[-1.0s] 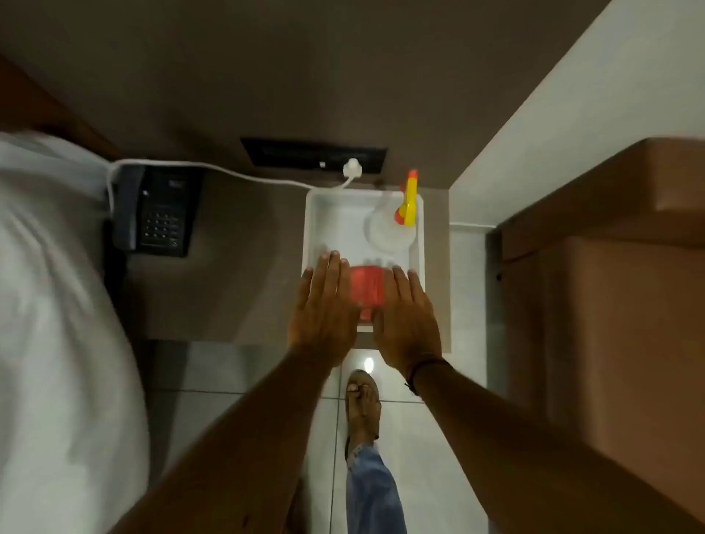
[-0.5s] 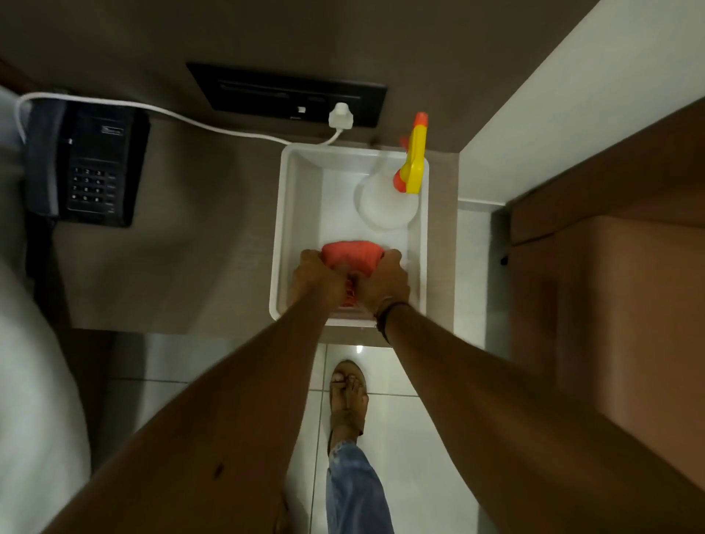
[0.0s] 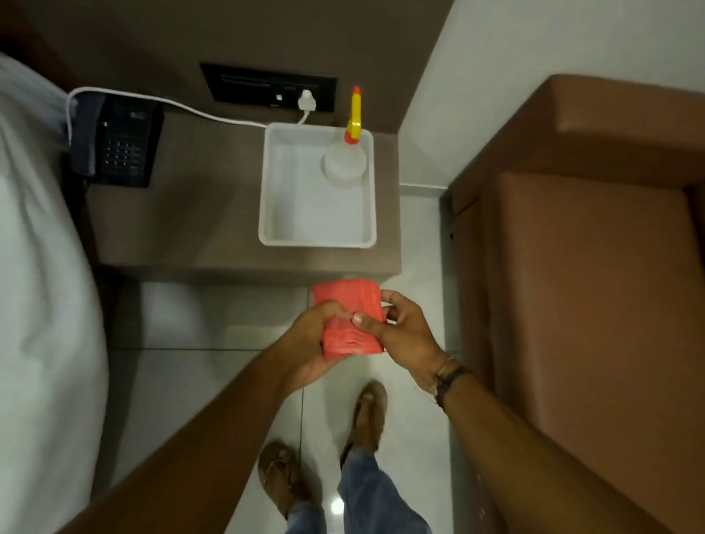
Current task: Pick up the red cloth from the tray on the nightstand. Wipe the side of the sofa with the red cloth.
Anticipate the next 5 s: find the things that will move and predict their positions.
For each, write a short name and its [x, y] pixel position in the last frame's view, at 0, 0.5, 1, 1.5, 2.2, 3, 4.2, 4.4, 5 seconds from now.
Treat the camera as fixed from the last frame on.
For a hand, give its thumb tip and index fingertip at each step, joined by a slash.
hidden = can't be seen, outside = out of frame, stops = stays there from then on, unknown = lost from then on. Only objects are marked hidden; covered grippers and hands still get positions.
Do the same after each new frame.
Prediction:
folded red cloth: [349, 316] [444, 446] [452, 453] [480, 416] [469, 434] [482, 486] outside outside outside
left hand: [352, 315]/[365, 304] [443, 453]/[437, 434] [454, 455]/[456, 441] [487, 422]/[468, 401] [477, 435]/[467, 420] [488, 487]/[489, 470] outside/[483, 522] outside/[485, 524] outside
right hand: [354, 317]/[365, 294] [537, 453]/[543, 419] [522, 495]/[539, 451] [521, 496]/[540, 454] [523, 490]/[541, 454] [531, 530]/[544, 488] outside outside outside

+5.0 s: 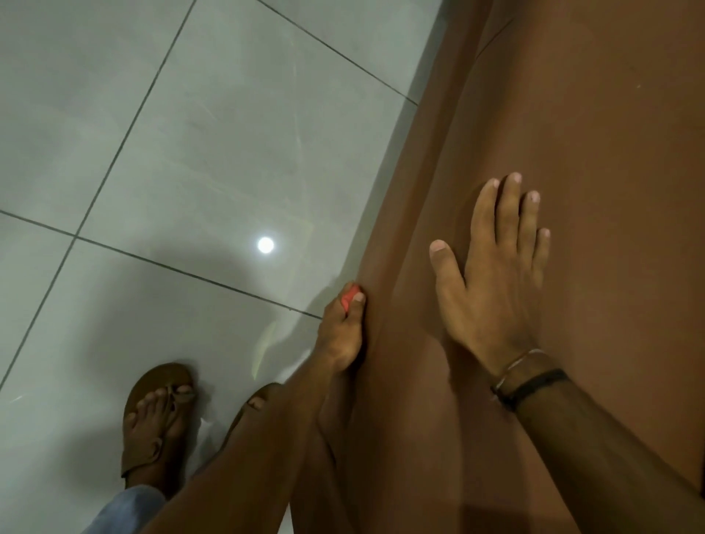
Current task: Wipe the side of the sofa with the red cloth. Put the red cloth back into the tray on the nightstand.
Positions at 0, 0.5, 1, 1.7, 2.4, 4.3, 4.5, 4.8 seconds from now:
folded red cloth: [349, 297] [340, 331] [331, 369] [354, 278] [394, 200] outside outside outside
left hand: [359, 291]/[362, 284] [353, 324]/[351, 313] [343, 361]/[340, 346] [368, 275]/[371, 278] [408, 187]/[406, 195] outside outside outside
right hand: [444, 243]/[501, 182] [439, 274]/[496, 215] [439, 296]/[497, 239] [443, 293]/[496, 239] [480, 172]/[530, 129] outside outside outside

